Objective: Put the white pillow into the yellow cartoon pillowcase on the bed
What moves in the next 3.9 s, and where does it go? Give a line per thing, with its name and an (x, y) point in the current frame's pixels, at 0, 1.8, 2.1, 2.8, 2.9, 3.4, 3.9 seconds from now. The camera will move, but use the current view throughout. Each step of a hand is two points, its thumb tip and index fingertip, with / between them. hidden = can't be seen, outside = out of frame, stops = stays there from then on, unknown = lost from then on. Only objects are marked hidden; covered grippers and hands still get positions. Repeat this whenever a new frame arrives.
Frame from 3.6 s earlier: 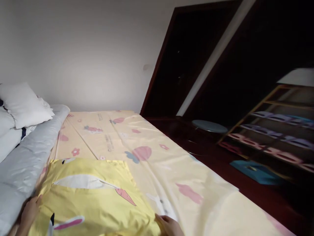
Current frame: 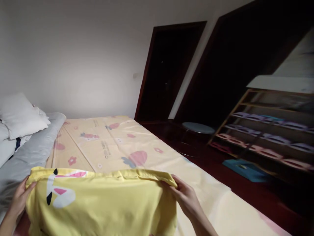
yellow cartoon pillowcase: (101, 205) hidden hidden (91, 208) (91, 208) (89, 203) (90, 202)

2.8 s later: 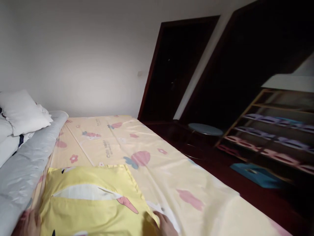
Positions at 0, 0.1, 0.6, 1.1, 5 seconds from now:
left hand: (44, 212)/(44, 210) (52, 208)/(54, 203) (68, 193)/(69, 195) (63, 191)/(65, 186) unknown
right hand: (145, 211)/(143, 209) (133, 205)/(130, 204) (109, 191)/(107, 193) (118, 194)/(116, 189) unknown

